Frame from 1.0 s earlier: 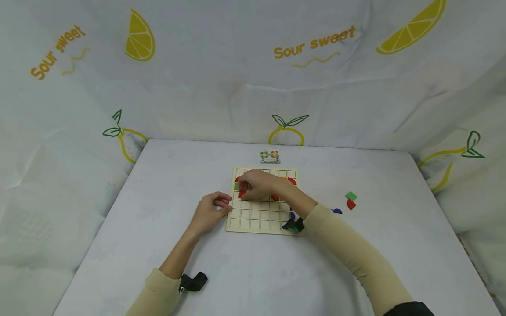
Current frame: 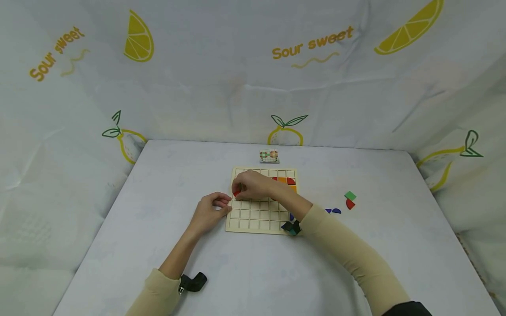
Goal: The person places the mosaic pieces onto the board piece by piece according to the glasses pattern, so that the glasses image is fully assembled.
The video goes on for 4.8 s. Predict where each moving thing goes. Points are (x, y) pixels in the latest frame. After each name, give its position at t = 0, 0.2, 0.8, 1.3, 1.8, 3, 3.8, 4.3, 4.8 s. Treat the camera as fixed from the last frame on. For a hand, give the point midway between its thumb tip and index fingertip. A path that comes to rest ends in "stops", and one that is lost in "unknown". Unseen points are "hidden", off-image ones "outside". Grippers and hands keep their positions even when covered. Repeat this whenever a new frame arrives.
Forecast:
green square piece: (349, 196) (349, 196) (349, 196) (349, 196) (349, 196) hidden (350, 196) (348, 193) (328, 186)
right hand: (241, 197) (242, 197) (241, 198) (243, 194) (243, 197) (332, 191) (356, 196) (355, 196) (335, 190)

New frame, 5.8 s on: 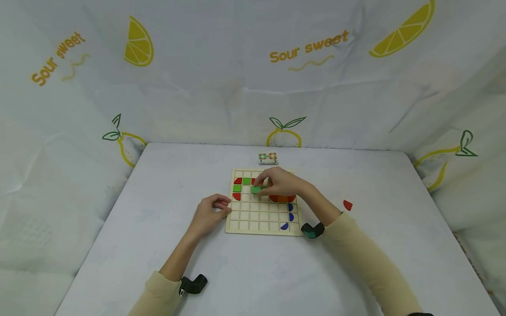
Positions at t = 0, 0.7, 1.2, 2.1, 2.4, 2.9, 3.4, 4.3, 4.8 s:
green square piece: (255, 190) (245, 197) stops
red quarter-circle piece: (348, 205) (348, 205) (348, 205) (348, 205) (348, 205) (347, 204) (348, 205) (348, 203) (333, 195)
right hand: (262, 193) (249, 199) (252, 197) (312, 195) (335, 200) (352, 208) (354, 208) (353, 207) (337, 200)

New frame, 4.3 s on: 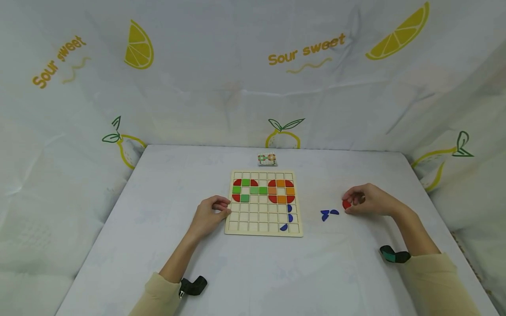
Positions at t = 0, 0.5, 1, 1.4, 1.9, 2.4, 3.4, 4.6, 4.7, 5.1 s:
red quarter-circle piece: (346, 204) (332, 196) (295, 194) (270, 195) (255, 202) (254, 198) stops
right hand: (352, 208) (336, 201) (301, 197) (274, 199) (260, 205) (260, 201) (271, 199) (331, 212) (331, 212) (325, 212)

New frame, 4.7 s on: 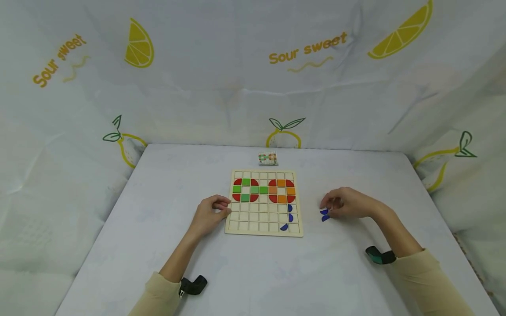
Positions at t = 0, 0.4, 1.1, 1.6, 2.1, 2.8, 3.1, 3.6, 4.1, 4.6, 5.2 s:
blue semicircle piece: (324, 212) (319, 208) (321, 208) (319, 205) (294, 196) (246, 201) (236, 205) stops
right hand: (331, 213) (326, 212) (328, 211) (326, 209) (301, 200) (252, 205) (243, 208) (241, 207) (240, 203) (239, 197) (258, 194)

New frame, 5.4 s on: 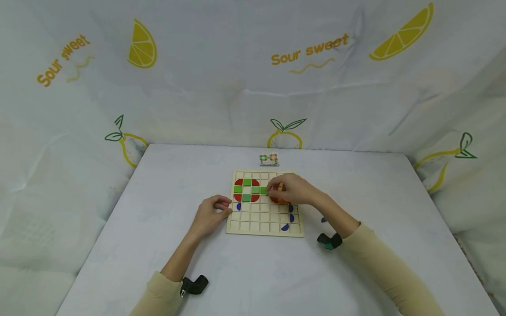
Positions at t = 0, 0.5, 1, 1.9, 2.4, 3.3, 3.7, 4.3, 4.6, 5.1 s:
blue semicircle piece: (323, 219) (323, 219) (325, 219) (324, 218) (309, 209) (254, 203) (240, 211) (239, 213) stops
right hand: (274, 194) (323, 206) (331, 221) (331, 221) (315, 211) (257, 206) (244, 214) (242, 215) stops

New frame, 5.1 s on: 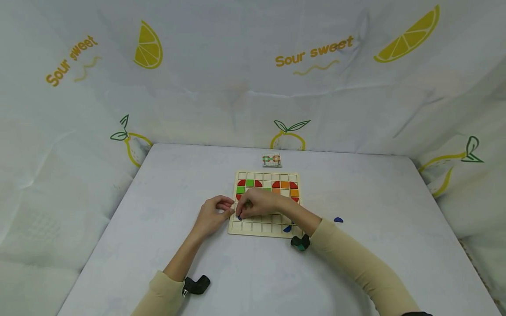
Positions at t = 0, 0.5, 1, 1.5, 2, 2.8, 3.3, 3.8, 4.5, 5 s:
blue semicircle piece: (338, 219) (338, 219) (338, 219) (338, 219) (338, 220) (337, 219) (337, 219) (319, 208) (275, 205) (251, 213)
right hand: (244, 218) (252, 213) (282, 214) (328, 218) (345, 223) (344, 223) (343, 222) (325, 212) (281, 208) (257, 215)

